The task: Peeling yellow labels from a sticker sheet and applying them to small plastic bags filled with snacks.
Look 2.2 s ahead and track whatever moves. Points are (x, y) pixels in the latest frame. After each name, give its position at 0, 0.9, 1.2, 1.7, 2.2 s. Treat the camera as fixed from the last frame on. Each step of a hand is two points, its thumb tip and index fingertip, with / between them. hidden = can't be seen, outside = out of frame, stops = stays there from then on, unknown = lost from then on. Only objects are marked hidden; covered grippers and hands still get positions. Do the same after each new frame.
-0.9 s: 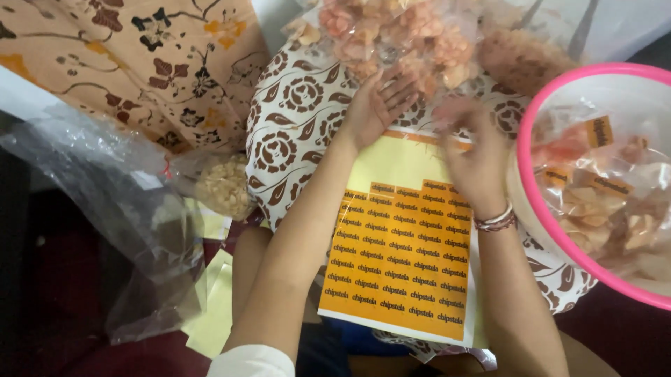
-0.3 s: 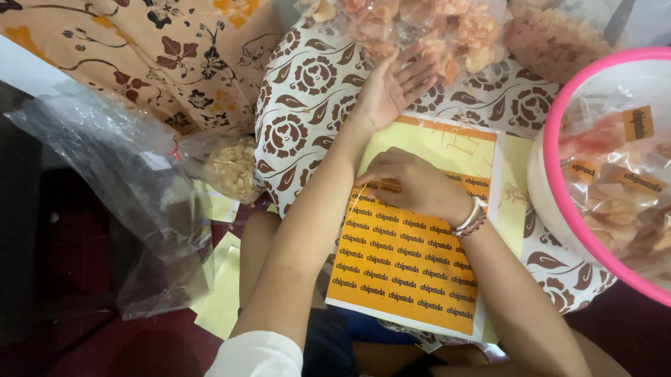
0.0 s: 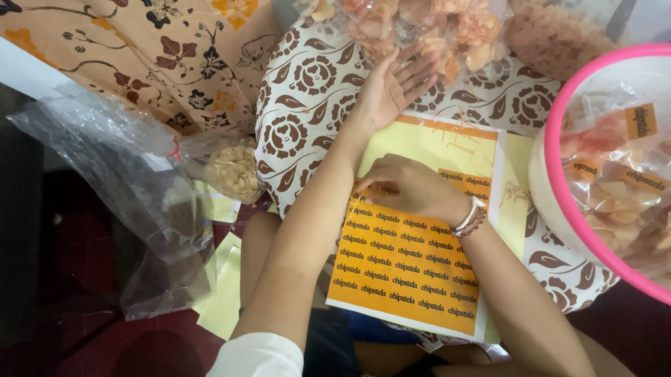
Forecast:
thin yellow sticker strip: (356, 199) (368, 212) (371, 207) (357, 204) (350, 215)
right hand: (366, 197)/(356, 195) (380, 221)/(380, 222) (384, 218)/(385, 219) (367, 213)/(353, 199) (353, 221)/(353, 221)

